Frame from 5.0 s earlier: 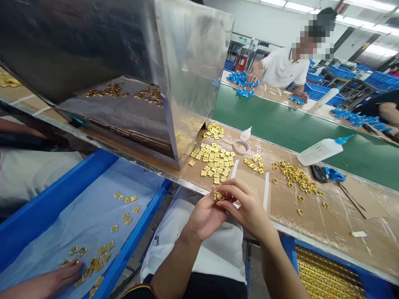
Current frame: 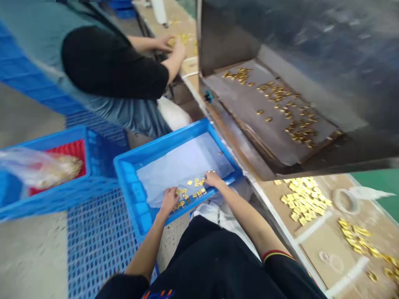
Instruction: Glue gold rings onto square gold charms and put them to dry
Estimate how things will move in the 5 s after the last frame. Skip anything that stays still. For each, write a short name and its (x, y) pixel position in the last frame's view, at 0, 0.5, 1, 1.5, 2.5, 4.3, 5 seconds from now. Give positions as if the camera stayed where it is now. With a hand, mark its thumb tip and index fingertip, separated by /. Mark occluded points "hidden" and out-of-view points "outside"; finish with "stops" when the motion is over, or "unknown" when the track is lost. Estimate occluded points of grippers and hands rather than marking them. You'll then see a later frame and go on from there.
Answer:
handful of square gold charms: hidden hidden (184, 200) (192, 193) (192, 192) (192, 200) (203, 198)
left hand: (181, 194)/(179, 190) (186, 191)/(182, 187) (172, 207)/(169, 205) (183, 197)/(180, 196) (190, 196)/(188, 194) (195, 196)/(198, 198) unknown
right hand: (199, 182)/(201, 178) (191, 187)/(193, 183) (207, 177)/(208, 174) (200, 187)/(201, 183) (196, 194)/(196, 190) unknown

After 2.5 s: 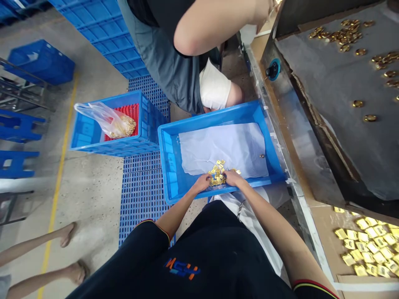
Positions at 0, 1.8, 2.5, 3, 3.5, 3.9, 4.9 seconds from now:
pile of square gold charms: (371, 247) (371, 247) (371, 247) (393, 242) outside outside (374, 241)
handful of square gold charms: (217, 176) (216, 184) (229, 188) (243, 192) (339, 222) hidden hidden
left hand: (215, 179)/(213, 177) (220, 182)/(222, 184) unknown

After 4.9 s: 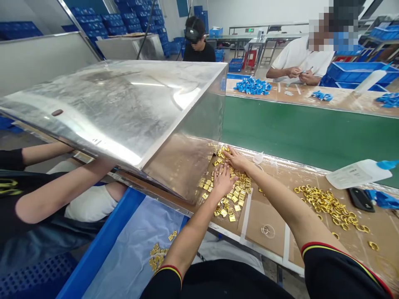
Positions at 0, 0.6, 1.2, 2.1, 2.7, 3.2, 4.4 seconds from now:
roll of white tape: hidden hidden (252, 170) (226, 160) (227, 159) (231, 160) (226, 158)
left hand: (234, 176)/(228, 166) (230, 176)/(222, 167) (239, 175)/(235, 167) (236, 180)/(237, 174) (234, 178)/(237, 172) (228, 171)/(230, 172) (225, 156)/(223, 152)
right hand: (225, 160)/(221, 152) (223, 158)/(222, 151) (252, 178)/(253, 178) (227, 157)/(224, 156) (225, 156)/(225, 152) (231, 158)/(232, 155) (228, 156)/(229, 153)

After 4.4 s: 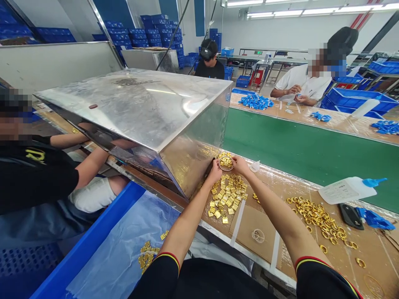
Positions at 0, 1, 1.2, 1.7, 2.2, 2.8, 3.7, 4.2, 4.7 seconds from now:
pile of square gold charms: (227, 195) (223, 195) (222, 195) (222, 192) (222, 188) (221, 189) (228, 191) stops
left hand: (224, 161)/(223, 158) (225, 195)/(222, 182) (227, 195)/(226, 182) (234, 201)/(233, 187) (247, 200)/(244, 184) (242, 213)/(240, 194) (225, 206)/(222, 189) (222, 197)/(219, 183) (225, 219)/(223, 201)
right hand: (227, 161)/(229, 160) (230, 188)/(227, 178) (230, 190)/(229, 178) (232, 186)/(234, 174) (237, 180)/(238, 169) (234, 178)/(234, 169) (242, 239)/(236, 211) (215, 239)/(221, 219) (219, 236)/(226, 217)

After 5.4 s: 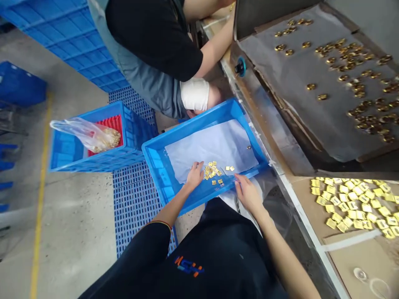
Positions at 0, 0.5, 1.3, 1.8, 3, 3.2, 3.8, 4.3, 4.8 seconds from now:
handful of square gold charms: (212, 171) (213, 173) (203, 164) (203, 163) (294, 185) hidden hidden hidden hidden
left hand: (202, 170)/(205, 162) (216, 176)/(215, 169) (208, 158)/(205, 164) (205, 154)/(206, 158) (298, 207)/(313, 193) (298, 214)/(316, 202) (305, 228)/(326, 212) (284, 220)/(298, 204) (207, 177)/(209, 174)
right hand: (236, 182)/(230, 174) (216, 168)/(211, 166) (214, 173)/(214, 170) (218, 155)/(217, 157) (308, 219)/(330, 212) (305, 220)/(335, 215) (303, 223)/(340, 227) (290, 225)/(316, 219) (227, 172)/(227, 169)

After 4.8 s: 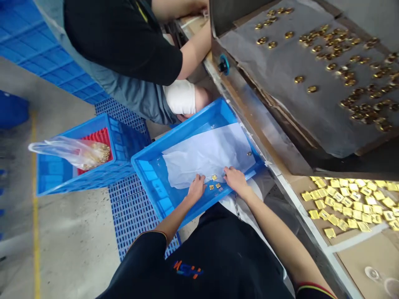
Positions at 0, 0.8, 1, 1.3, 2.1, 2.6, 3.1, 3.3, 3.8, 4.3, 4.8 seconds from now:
small bunch of square gold charms: (215, 184) (216, 182) (217, 181) (217, 182) (211, 177) (209, 178) (208, 182) (227, 194) (255, 227) (257, 232) (270, 240)
square gold charm: hidden hidden hidden hidden hidden hidden hidden (211, 184) (215, 183) (222, 179) (232, 173)
left hand: (203, 183)/(206, 179) (207, 191)/(214, 188) (212, 188)/(217, 187) (213, 188)/(216, 189) (209, 178)/(213, 179) (206, 179)/(210, 180) (214, 180)/(212, 176) (214, 179)/(212, 176) (213, 174)/(211, 171) (216, 183)/(218, 184) (236, 172)/(235, 173)
right hand: (223, 176)/(223, 173) (218, 179)/(219, 174) (216, 180)/(217, 176) (216, 178)/(217, 174) (208, 187)/(209, 183) (204, 188)/(206, 183) unknown

